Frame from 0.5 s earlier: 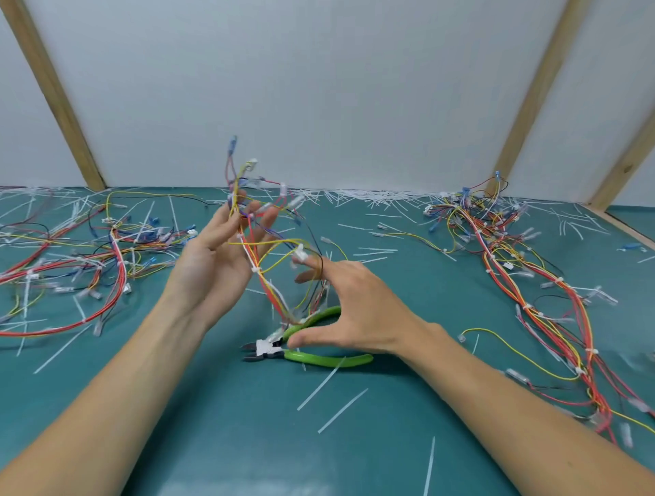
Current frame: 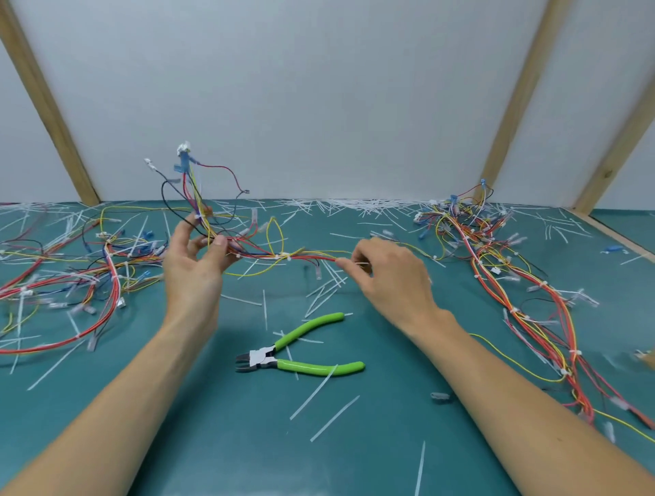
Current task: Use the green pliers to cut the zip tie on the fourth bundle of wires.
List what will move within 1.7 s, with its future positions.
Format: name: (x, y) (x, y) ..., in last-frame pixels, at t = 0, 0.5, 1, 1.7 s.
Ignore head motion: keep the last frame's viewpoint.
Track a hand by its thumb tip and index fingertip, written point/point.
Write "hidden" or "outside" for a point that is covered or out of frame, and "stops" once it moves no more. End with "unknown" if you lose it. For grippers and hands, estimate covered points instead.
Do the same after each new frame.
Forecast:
multicolored wire bundle with zip ties: (285, 256) (300, 251) (470, 281) (488, 271)
left hand: (220, 236)/(206, 214) (233, 205)/(217, 181) (427, 207)/(429, 192) (390, 270)/(403, 267)
right hand: (339, 257)/(358, 268) (336, 272)/(361, 290) (482, 306)/(505, 302) (450, 268)/(454, 261)

